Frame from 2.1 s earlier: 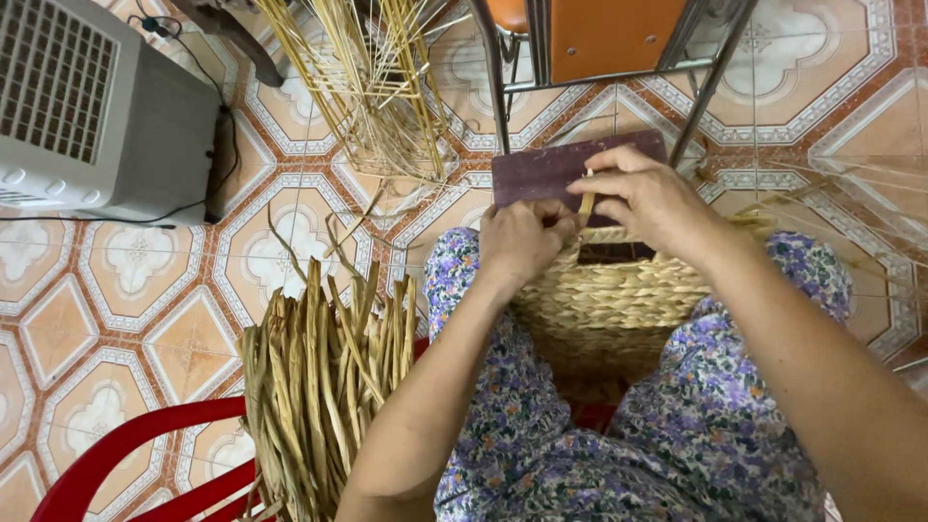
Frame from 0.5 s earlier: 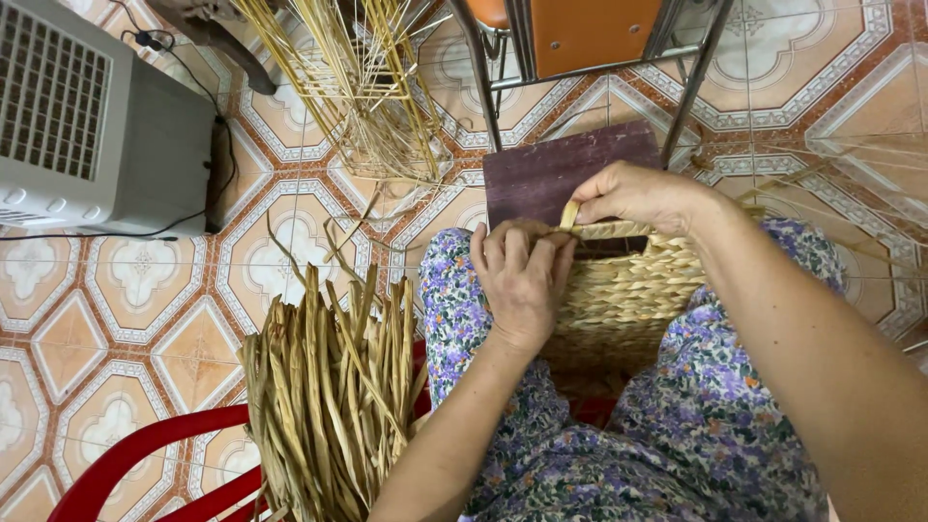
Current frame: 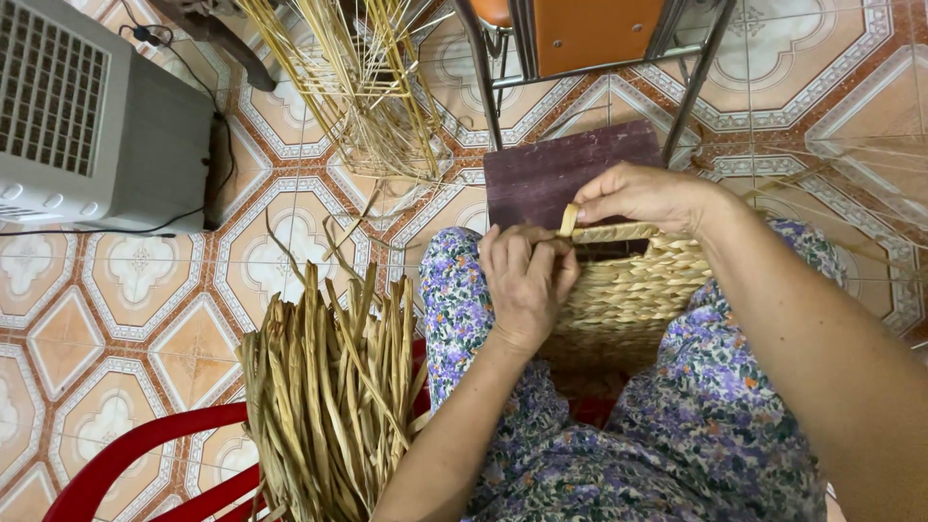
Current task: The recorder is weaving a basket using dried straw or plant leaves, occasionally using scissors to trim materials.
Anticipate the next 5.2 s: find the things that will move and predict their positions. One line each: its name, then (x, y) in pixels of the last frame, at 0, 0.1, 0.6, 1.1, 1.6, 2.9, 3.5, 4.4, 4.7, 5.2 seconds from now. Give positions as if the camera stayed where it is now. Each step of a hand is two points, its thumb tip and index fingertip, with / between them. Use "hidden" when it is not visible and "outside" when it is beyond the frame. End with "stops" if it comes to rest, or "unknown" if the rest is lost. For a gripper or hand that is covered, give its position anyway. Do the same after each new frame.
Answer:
left hand: (569, 248)/(558, 248) (568, 249)/(557, 249) (568, 251)/(558, 241) (569, 249)/(556, 242) (567, 251)/(556, 243) (557, 277)/(544, 263) (562, 229)/(567, 222) (576, 253)/(562, 225) (580, 254)/(564, 231) (587, 268)/(576, 254)
right hand: (576, 215)/(568, 224) (574, 216)/(573, 227) (577, 225)/(569, 231) (575, 223)/(567, 229) (579, 223)/(569, 229) (573, 215)/(564, 223) (576, 254)/(571, 259) (586, 246)/(580, 246) (622, 251)/(616, 248) (596, 257)/(580, 261)

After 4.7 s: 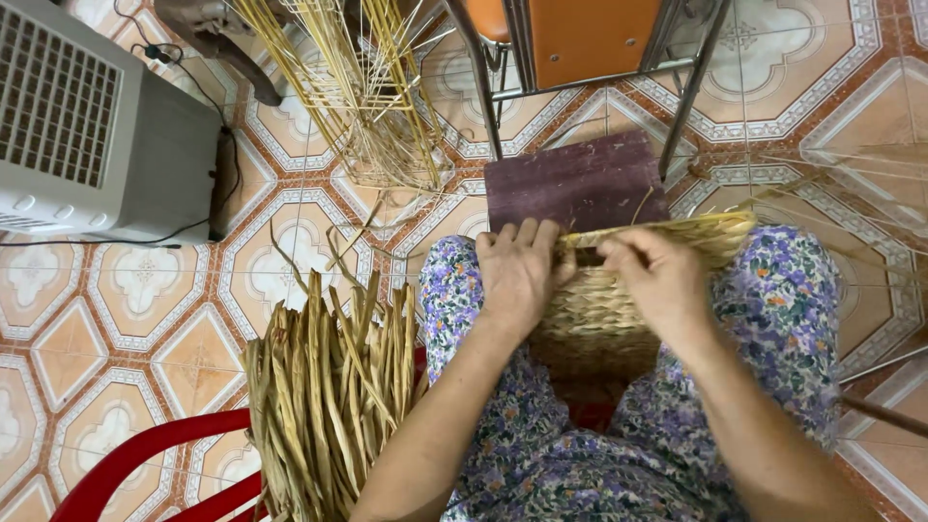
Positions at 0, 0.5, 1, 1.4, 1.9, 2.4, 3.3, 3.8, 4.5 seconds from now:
woven straw basket panel: (606, 299) (611, 303) (610, 306) (609, 305) (623, 316) (658, 363) outside outside outside
left hand: (569, 254)/(553, 232) (576, 269)/(564, 254) (571, 275)/(569, 255) (576, 273)/(565, 252) (563, 292)/(566, 270) (589, 370)/(579, 342) outside unknown
right hand: (611, 251)/(605, 248) (586, 258)/(571, 261) (586, 247)/(575, 237) (591, 262)/(581, 269) (588, 275)/(585, 283) (605, 329)/(602, 347) (420, 454)/(399, 447) outside (203, 416)/(173, 394)

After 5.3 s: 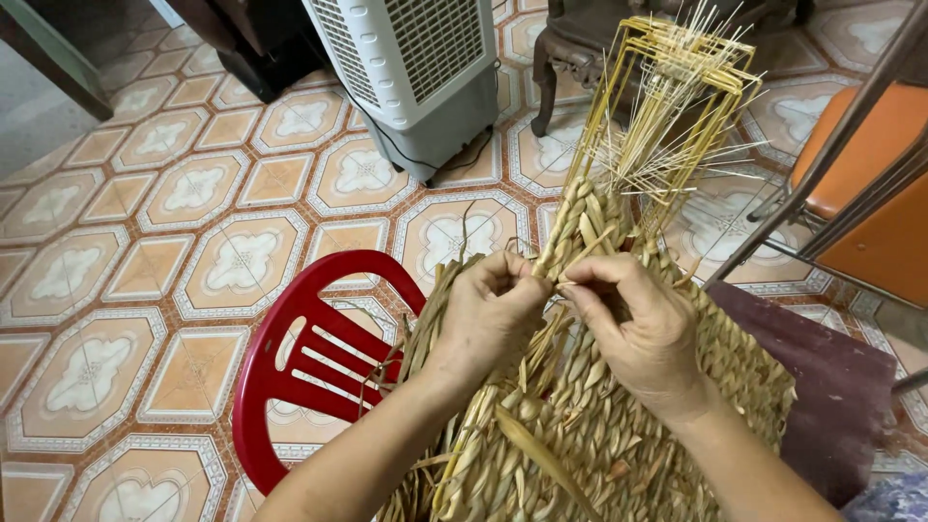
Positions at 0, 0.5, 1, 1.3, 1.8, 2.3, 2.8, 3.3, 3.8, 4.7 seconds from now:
woven straw basket panel: (624, 421) (622, 427) (623, 430) (622, 433) (624, 435) (620, 440) (621, 437) (622, 436) (629, 434) (637, 421)
left hand: (541, 280)/(535, 288) (540, 299)/(532, 309) (531, 302)/(537, 315) (527, 306)/(528, 322) (527, 317)/(529, 330) (533, 330)/(529, 338) (530, 347)/(527, 341) (518, 343)/(529, 343) (521, 339)/(526, 330) (492, 287)/(506, 281)
right hand: (567, 286)/(579, 274) (565, 313)/(572, 286) (573, 320)/(576, 296) (559, 327)/(565, 298) (555, 329)/(567, 300) (553, 338)/(555, 316) (553, 340)/(559, 316) (547, 343)/(546, 330) (557, 357)/(549, 335) (605, 326)/(601, 294)

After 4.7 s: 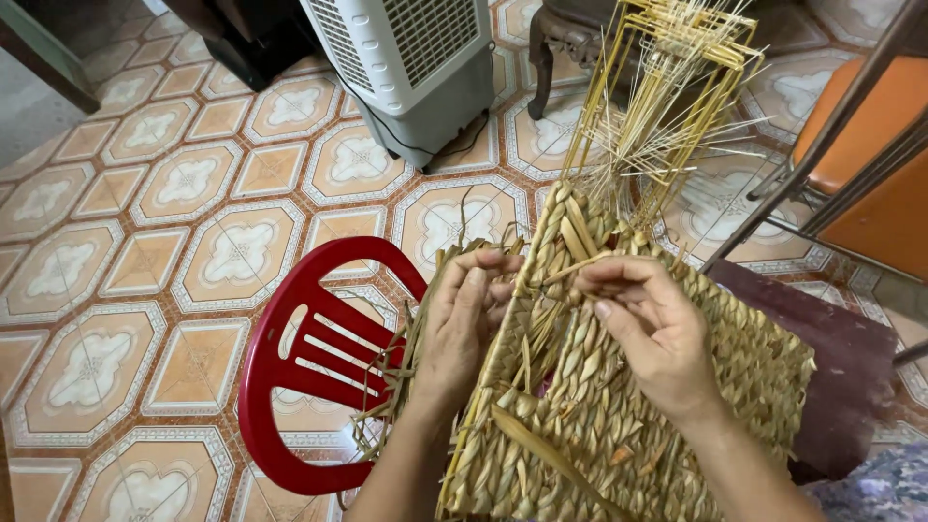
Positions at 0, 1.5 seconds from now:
woven straw basket panel: (631, 403) outside
left hand: (484, 272)/(499, 266) (869, 252)/(878, 264)

